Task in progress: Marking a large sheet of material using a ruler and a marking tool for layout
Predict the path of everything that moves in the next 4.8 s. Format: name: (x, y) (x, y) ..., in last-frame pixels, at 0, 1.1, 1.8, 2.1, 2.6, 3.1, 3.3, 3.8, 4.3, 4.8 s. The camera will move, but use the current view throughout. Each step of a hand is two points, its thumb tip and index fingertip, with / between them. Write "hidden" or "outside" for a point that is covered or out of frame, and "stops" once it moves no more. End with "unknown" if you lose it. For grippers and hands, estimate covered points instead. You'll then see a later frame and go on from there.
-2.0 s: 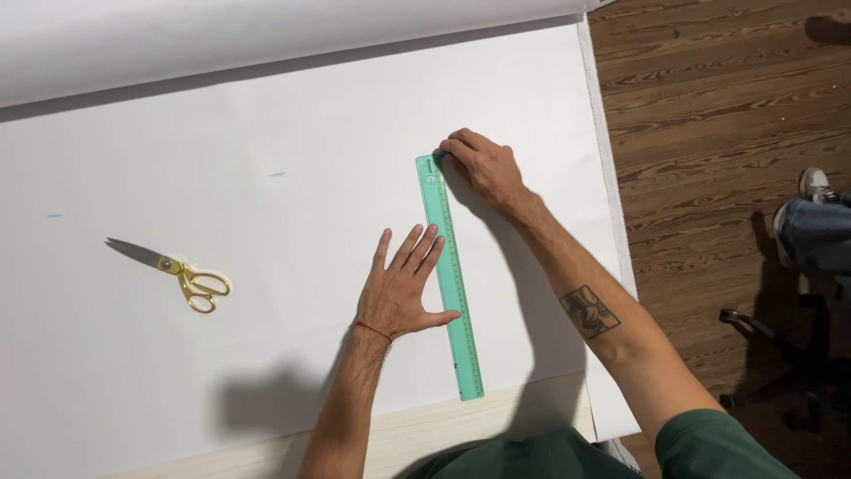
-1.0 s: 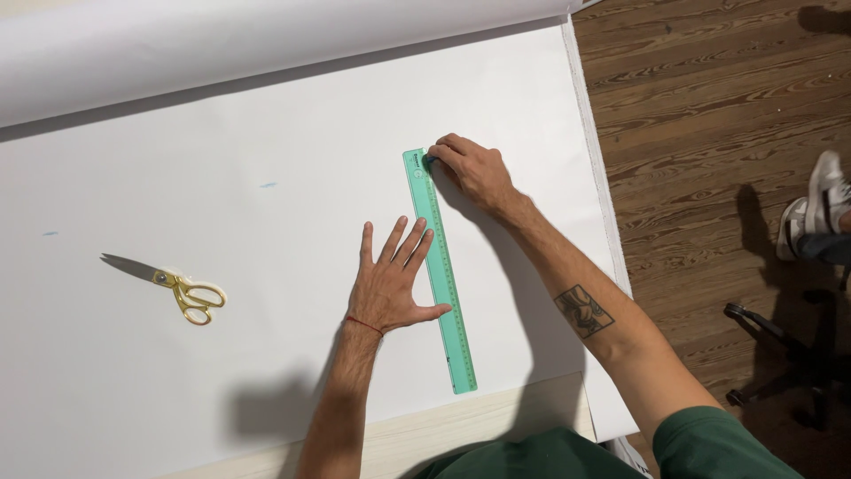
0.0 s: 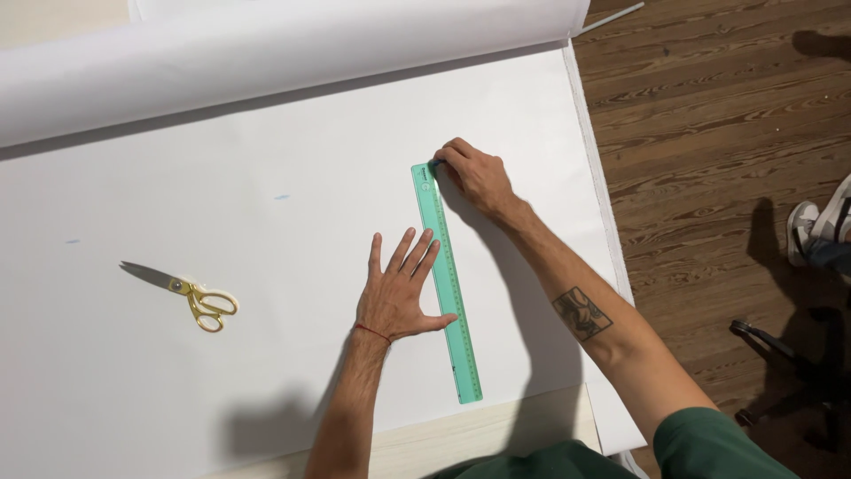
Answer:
green plastic ruler: (447, 283) (440, 291) (445, 300) (448, 312) (475, 326) (392, 371) (339, 397) (162, 459) outside outside
blue tailor's chalk: (436, 162) (438, 161) (447, 160) (559, 183) (569, 344) (492, 442) (434, 450) (257, 453) (151, 421) (45, 390)
gold-handled scissors: (183, 287) (183, 287) (183, 287) (183, 287) (183, 287) (183, 287) (183, 287) (183, 287) (195, 295) (315, 339)
left hand: (457, 316)/(440, 242) (458, 323)/(428, 254) (462, 329)/(430, 258) (465, 340)/(432, 269) (486, 335)/(449, 282) (407, 381)/(374, 348) (370, 386)/(335, 358) outside/(118, 470) outside outside
right hand: (444, 163)/(436, 159) (447, 158)/(440, 156) (454, 159)/(446, 157) (555, 183)/(556, 174) (572, 355)/(564, 339) (498, 447)/(484, 433) (432, 461)/(427, 445) (252, 464)/(243, 445) (218, 339)/(189, 319) (321, 382)/(325, 366)

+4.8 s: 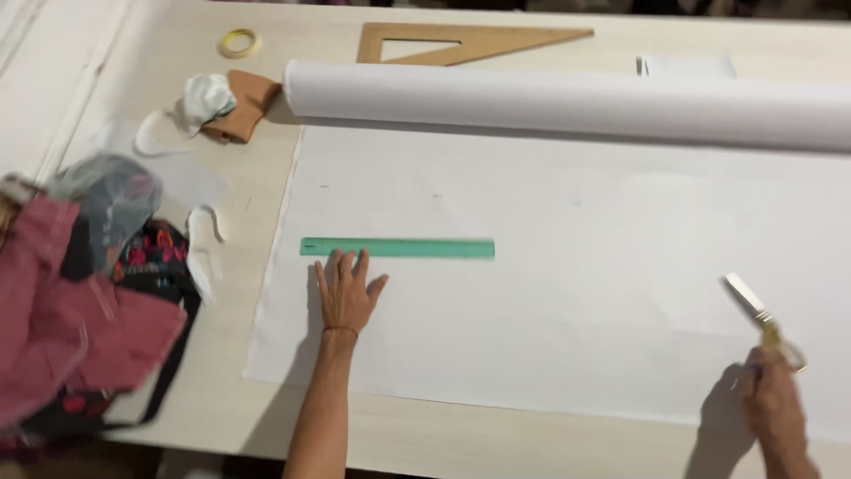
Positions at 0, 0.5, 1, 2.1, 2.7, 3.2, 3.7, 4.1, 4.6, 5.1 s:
green plastic ruler: (398, 247) (377, 207) (377, 200) (373, 194) (374, 193) (372, 191) (376, 194) (397, 209) (505, 208) (510, 207)
blue tailor's chalk: (541, 295) (466, 249) (457, 229) (466, 220) (451, 197) (450, 231) (449, 268) (448, 301) (583, 326) (611, 298)
left hand: (386, 276)/(364, 252) (360, 243)/(352, 209) (358, 235)/(354, 201) (359, 233)/(354, 199) (361, 233)/(356, 199) (361, 233)/(354, 198) (354, 230)/(355, 198) (384, 255)/(374, 215) (497, 253)/(483, 213) (501, 255)/(487, 213)
right hand: (753, 366)/(750, 354) (463, 253)/(463, 246) (455, 231)/(456, 226) (465, 224)/(463, 216) (452, 197)/(450, 194) (402, 189)/(404, 193) (269, 177)/(270, 184) (445, 308)/(443, 300) (580, 334)/(579, 322) (610, 303)/(608, 293)

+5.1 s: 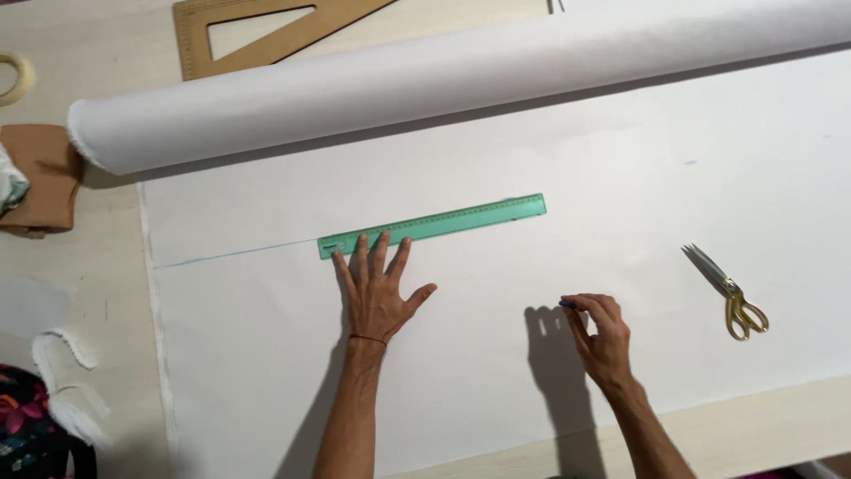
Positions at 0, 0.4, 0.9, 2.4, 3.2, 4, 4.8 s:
green plastic ruler: (433, 226) (431, 226) (436, 223) (429, 225) (429, 224) (454, 294) (520, 269)
blue tailor's chalk: (568, 303) (564, 281) (518, 189) hidden hidden (646, 327) (698, 340)
gold-handled scissors: (730, 289) (730, 289) (730, 289) (730, 289) (730, 289) (730, 289) (683, 334)
left hand: (438, 288)/(408, 240) (438, 288)/(408, 240) (439, 283)/(411, 237) (437, 281)/(409, 236) (434, 281)/(404, 251) (457, 351)/(429, 314) (514, 324)/(493, 285)
right hand: (568, 308)/(563, 299) (563, 287)/(559, 278) (519, 191)/(517, 187) (481, 198)/(482, 197) (349, 227)/(348, 225) (644, 336)/(644, 326) (696, 368)/(691, 355)

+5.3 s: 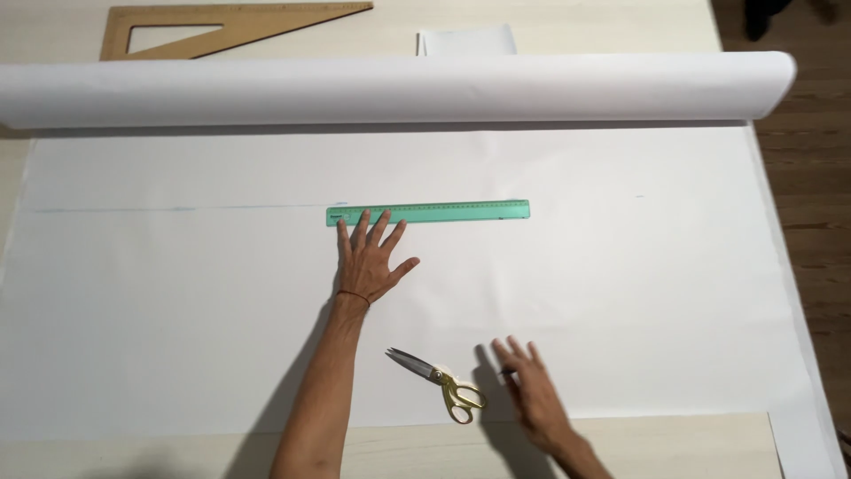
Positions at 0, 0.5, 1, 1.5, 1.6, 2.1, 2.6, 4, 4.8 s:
green plastic ruler: (428, 212) (433, 211) (435, 209) (437, 208) (438, 206) (433, 208) (432, 211) (603, 209) (601, 207)
blue tailor's chalk: (508, 371) (541, 285) (528, 197) (525, 195) (523, 196) hidden hidden (726, 241) (646, 195)
left hand: (417, 260)/(403, 220) (420, 263)/(405, 221) (423, 261)/(408, 220) (425, 258)/(409, 217) (425, 258)/(409, 217) (422, 257)/(402, 231) (417, 263)/(405, 224) (597, 262)/(576, 219) (596, 262)/(578, 218)
right hand: (504, 378)/(497, 372) (536, 289)/(532, 279) (525, 198)/(524, 194) (523, 196)/(521, 192) (522, 196)/(521, 193) (393, 196)/(394, 194) (406, 196)/(404, 187) (721, 240)/(725, 235) (651, 197)/(649, 194)

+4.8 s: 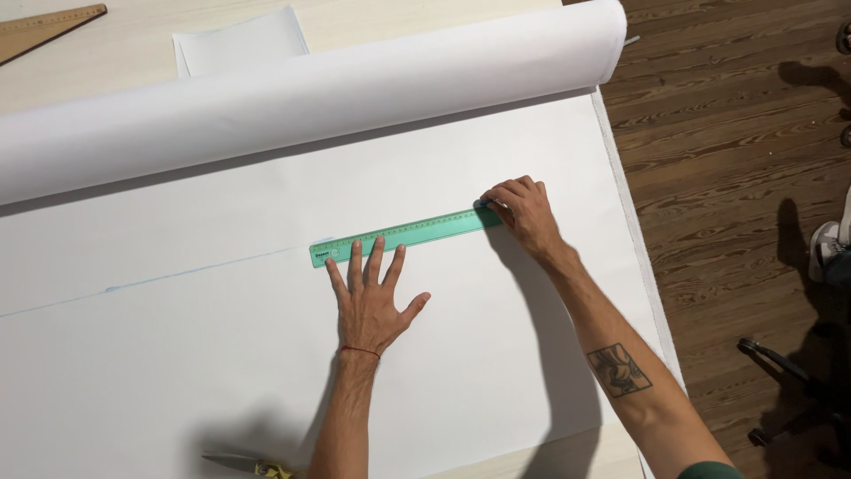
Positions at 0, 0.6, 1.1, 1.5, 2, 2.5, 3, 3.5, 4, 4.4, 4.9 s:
green plastic ruler: (428, 230) (430, 229) (430, 229) (427, 228) (423, 231) (473, 230) (525, 213) stops
blue tailor's chalk: (483, 202) (483, 203) (485, 200) (470, 204) (496, 240) (524, 279) (609, 261) (564, 213) (479, 205) (474, 210) (571, 269)
left hand: (430, 296)/(404, 248) (430, 295)/(405, 247) (431, 294)/(405, 246) (428, 293)/(403, 245) (426, 294)/(387, 275) (478, 301)/(449, 247) (528, 281)/(500, 229) (529, 277)/(501, 226) (530, 277)/(496, 236) (531, 279)/(492, 249) (532, 277)/(501, 227)
right hand: (488, 203)/(485, 200) (489, 203)/(484, 200) (489, 202)/(485, 198) (475, 205)/(470, 202) (305, 240)/(306, 238) (527, 285)/(521, 275) (609, 264)/(609, 256) (561, 214)/(561, 208) (482, 204)/(478, 202) (475, 212)/(474, 207) (674, 171)/(672, 170)

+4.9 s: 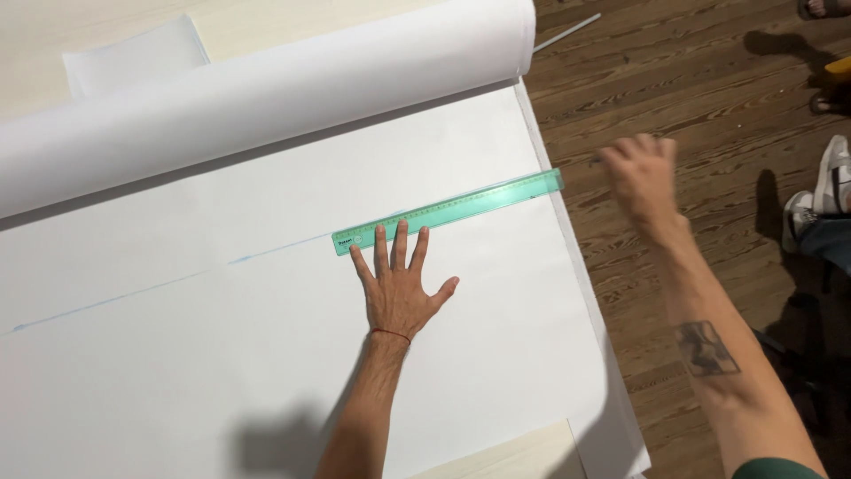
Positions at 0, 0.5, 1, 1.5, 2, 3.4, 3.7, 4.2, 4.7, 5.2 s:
green plastic ruler: (448, 212) (445, 339) (444, 401) (440, 444) outside outside outside outside outside outside
blue tailor's chalk: (500, 268) (602, 320) outside outside outside outside outside hidden hidden hidden
left hand: (459, 280)/(425, 230) (433, 403)/(419, 358) (363, 442)/(369, 441) (349, 443)/(364, 439) outside outside outside outside outside outside
right hand: (599, 160)/(598, 159) (602, 326)/(603, 315) outside/(442, 478) outside outside outside outside outside outside outside

